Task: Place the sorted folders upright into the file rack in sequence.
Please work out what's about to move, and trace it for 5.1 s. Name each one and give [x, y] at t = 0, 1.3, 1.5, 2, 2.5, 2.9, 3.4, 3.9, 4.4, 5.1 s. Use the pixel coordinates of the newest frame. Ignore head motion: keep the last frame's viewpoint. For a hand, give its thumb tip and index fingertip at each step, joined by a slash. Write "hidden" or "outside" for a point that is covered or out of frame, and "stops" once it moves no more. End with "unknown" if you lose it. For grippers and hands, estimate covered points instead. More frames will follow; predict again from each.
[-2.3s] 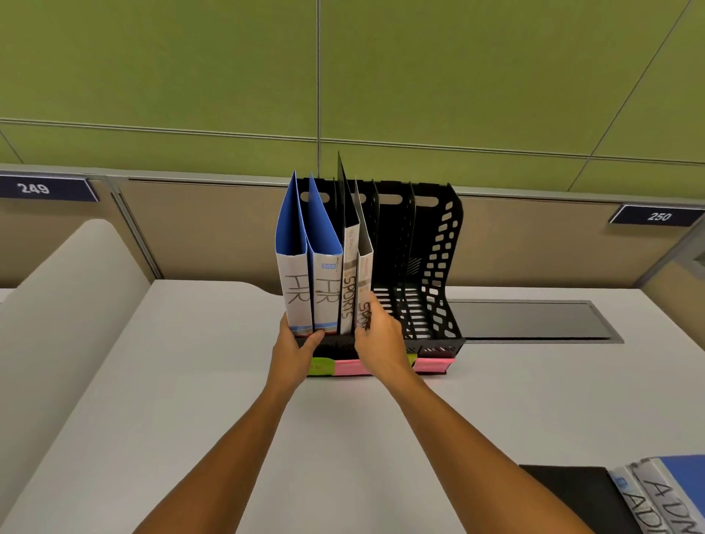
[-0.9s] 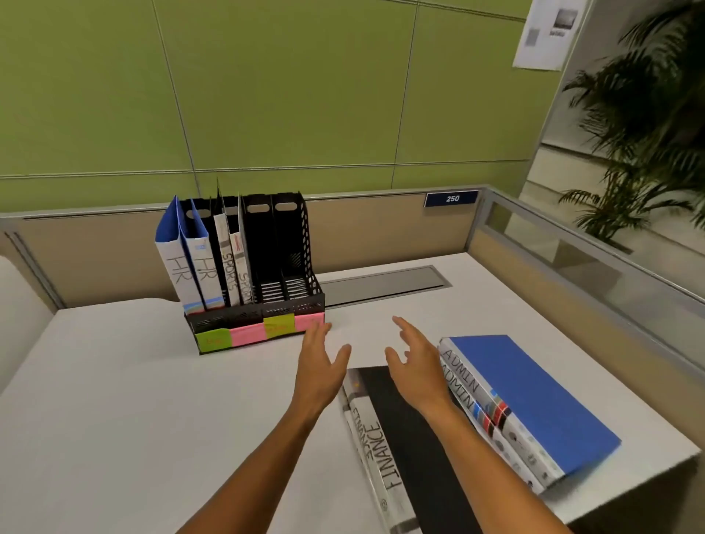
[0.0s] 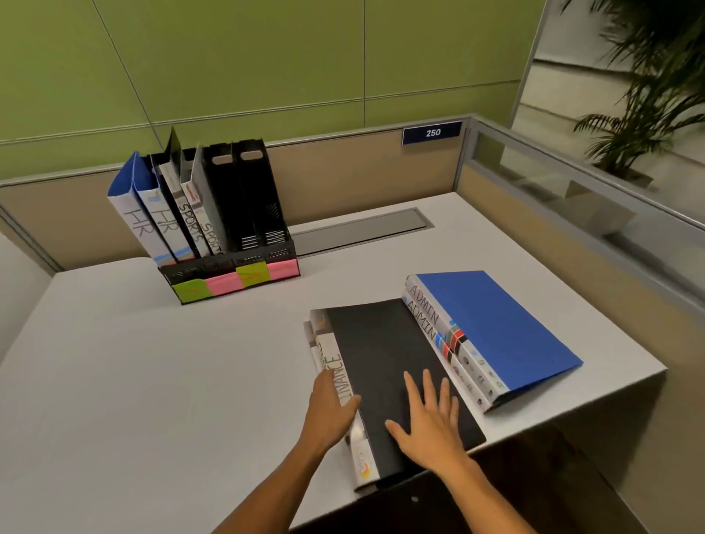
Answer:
black FINANCE folder: [386, 380] [364, 350] [339, 307] [311, 236] [284, 198] [250, 181] [237, 138] [217, 131] [215, 130] [209, 155]
left hand: [363, 394]/[345, 369] [340, 377]/[318, 350] [329, 350]/[306, 322] [303, 309]/[286, 280] [276, 290]/[261, 263] [249, 279]/[233, 242] [246, 290]/[219, 255] [243, 288]/[220, 255] [245, 290]/[222, 257] [243, 294]/[220, 256]
right hand: [388, 416]/[411, 372] [368, 400]/[378, 355] [328, 362]/[346, 321] [268, 282]/[288, 274] [254, 255]/[270, 247] [243, 233]/[243, 226] [234, 198]/[246, 188] [216, 180]/[229, 167] [208, 180]/[226, 173] [209, 197]/[221, 179]

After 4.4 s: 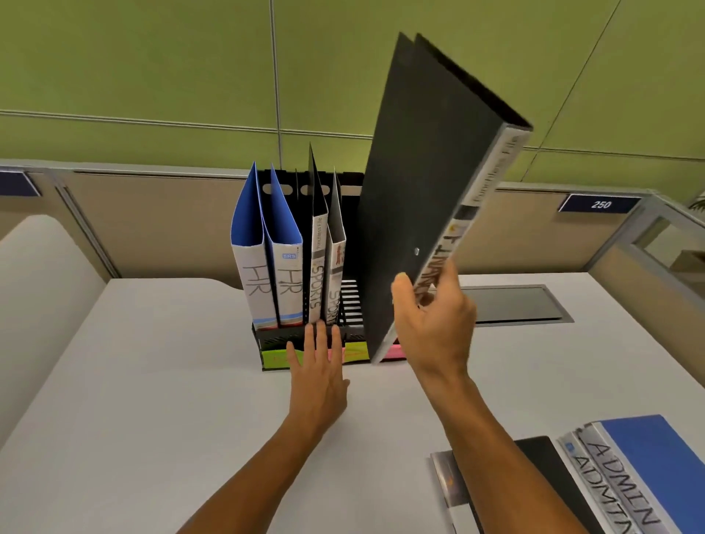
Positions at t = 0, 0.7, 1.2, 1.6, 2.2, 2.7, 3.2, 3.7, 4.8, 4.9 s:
black FINANCE folder: [430, 193] [369, 202] [357, 234] [360, 238] [357, 246] stops
black FINANCE folder: [529, 473] [529, 473] [529, 473] [529, 473] [529, 473] [529, 473] [529, 473] outside outside outside
left hand: [352, 377]/[332, 326] [349, 383]/[332, 326] [333, 386]/[332, 329] [329, 380]/[333, 325] [345, 380]/[335, 329] [393, 452]/[370, 395] outside/[433, 498] outside outside/[553, 504] outside/[570, 492]
right hand: [405, 270]/[421, 255] [354, 261]/[372, 236] [347, 296]/[355, 272] [353, 308]/[359, 278] [448, 433]/[455, 394] outside/[541, 494] outside outside outside/[559, 446] outside/[564, 421]

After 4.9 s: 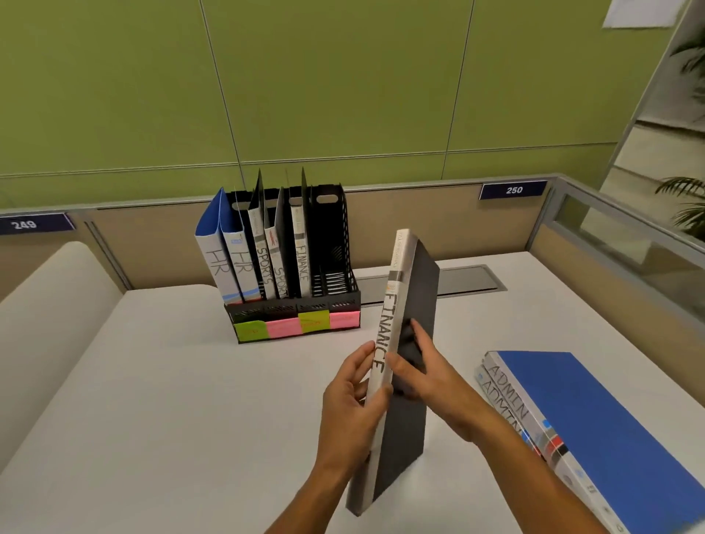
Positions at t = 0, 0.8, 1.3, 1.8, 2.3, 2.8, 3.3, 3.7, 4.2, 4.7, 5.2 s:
black FINANCE folder: [399, 358] [386, 257] [344, 214] [314, 191] [299, 188] [304, 209] [302, 231] [308, 232] [315, 248] stops
left hand: [393, 377]/[375, 337] [369, 338]/[364, 293] [311, 310]/[301, 286] [303, 326]/[301, 301] [298, 321]/[300, 303] [300, 316]/[301, 302] [300, 318]/[302, 302] [302, 312]/[302, 310] [326, 333]/[321, 320] [367, 388]/[346, 354] [485, 461]/[448, 412]
right hand: [385, 355]/[401, 315] [363, 286]/[373, 278] [333, 232]/[339, 231] [307, 209]/[307, 203] [298, 212]/[299, 203] [299, 241]/[305, 222] [300, 268]/[302, 248] [310, 282]/[313, 258] [342, 338]/[349, 317] [384, 405]/[407, 372] [524, 490]/[547, 443]

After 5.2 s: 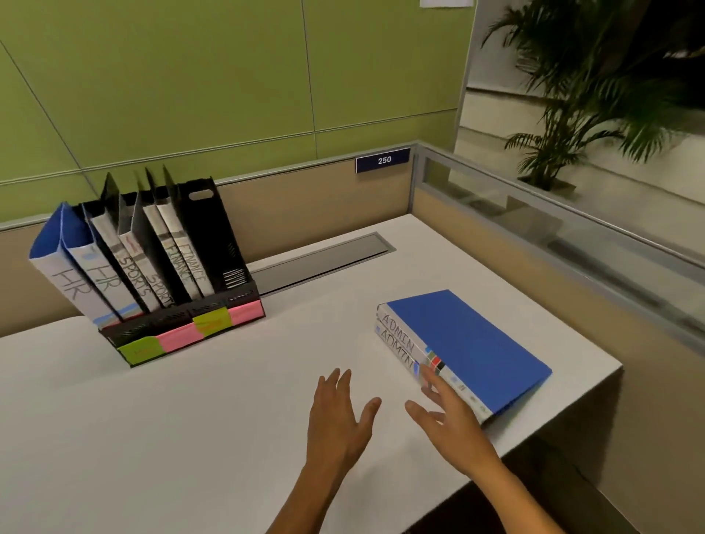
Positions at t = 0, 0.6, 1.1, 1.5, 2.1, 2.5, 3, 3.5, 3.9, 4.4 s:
blue ADMIN binder: [468, 347] [468, 347] [468, 347] [455, 355] [466, 334] [482, 309] [473, 252] [379, 236] [301, 202] [247, 200]
left hand: [376, 393]/[344, 365] [462, 373]/[425, 348] [461, 355]/[414, 330] [460, 362]/[415, 342] [476, 353]/[437, 316] [523, 343]/[483, 311] [513, 330]/[479, 297] [397, 319]/[359, 282] [308, 296]/[269, 261] [229, 296]/[209, 283]
right hand: [404, 404]/[420, 362] [485, 358]/[496, 325] [481, 348]/[497, 323] [470, 373]/[486, 355] [479, 357]/[481, 337] [515, 322]/[505, 299] [522, 302]/[488, 255] [356, 280]/[372, 267] [267, 245]/[286, 238] [217, 224]/[230, 219]

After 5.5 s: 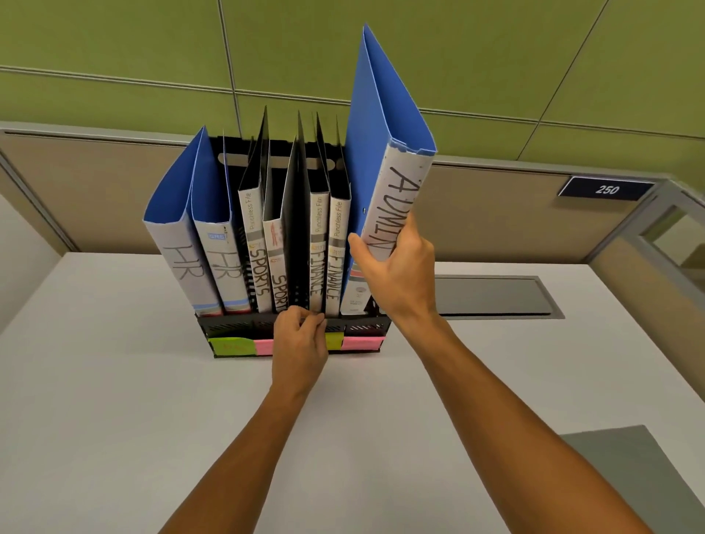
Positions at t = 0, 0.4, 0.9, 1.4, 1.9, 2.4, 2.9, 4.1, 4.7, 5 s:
blue ADMIN binder: [381, 182] [375, 208] [373, 211] [370, 211] [363, 237] [362, 237] [373, 225] [357, 245] stops
left hand: [319, 324]/[317, 319] [325, 341]/[318, 317] [318, 357]/[320, 318] [314, 356]/[321, 319] [314, 360]/[321, 322] [315, 365]/[321, 325] [314, 365]/[320, 325] [400, 410]/[382, 365] [557, 532]/[516, 470] outside/[580, 530]
right hand: [351, 234]/[385, 203] [345, 265]/[377, 234] [343, 273]/[377, 240] [349, 265]/[378, 235] [339, 295]/[370, 271] [339, 293]/[369, 273] [353, 276]/[378, 260] [472, 402]/[467, 375] outside/[674, 524] outside

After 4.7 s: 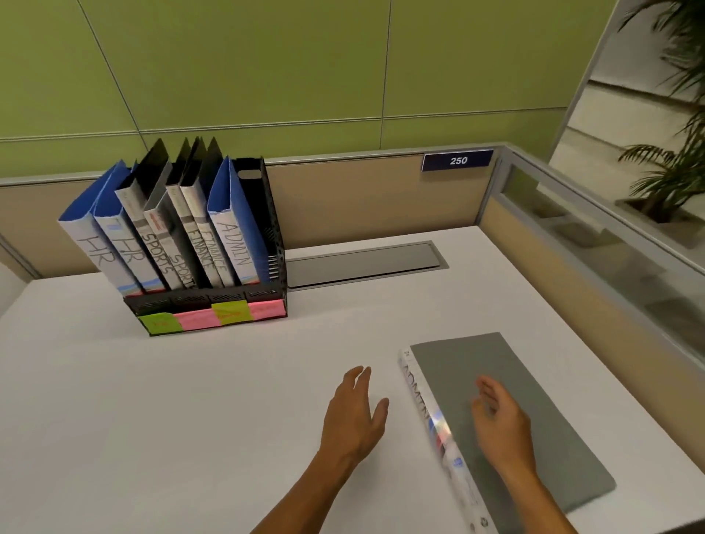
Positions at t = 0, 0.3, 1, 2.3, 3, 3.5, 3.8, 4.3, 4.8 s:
grey ADMIN binder: [501, 424] [501, 424] [504, 420] [292, 241] [236, 195] [234, 167] [238, 176] [256, 211] [260, 219]
left hand: [385, 393]/[365, 363] [452, 431]/[422, 402] [463, 424]/[442, 414] [314, 298]/[282, 282] [250, 288]/[241, 269] [250, 309]/[235, 291] [248, 309]/[235, 290] [239, 322]/[235, 292] [248, 322]/[236, 288]
right hand: [476, 401]/[475, 377] [507, 433]/[526, 405] [517, 432]/[541, 409] [241, 266]/[294, 208] [238, 213]/[255, 174] [233, 201]/[259, 166] [239, 213]/[264, 183] [251, 256]/[272, 235] [260, 291]/[272, 256]

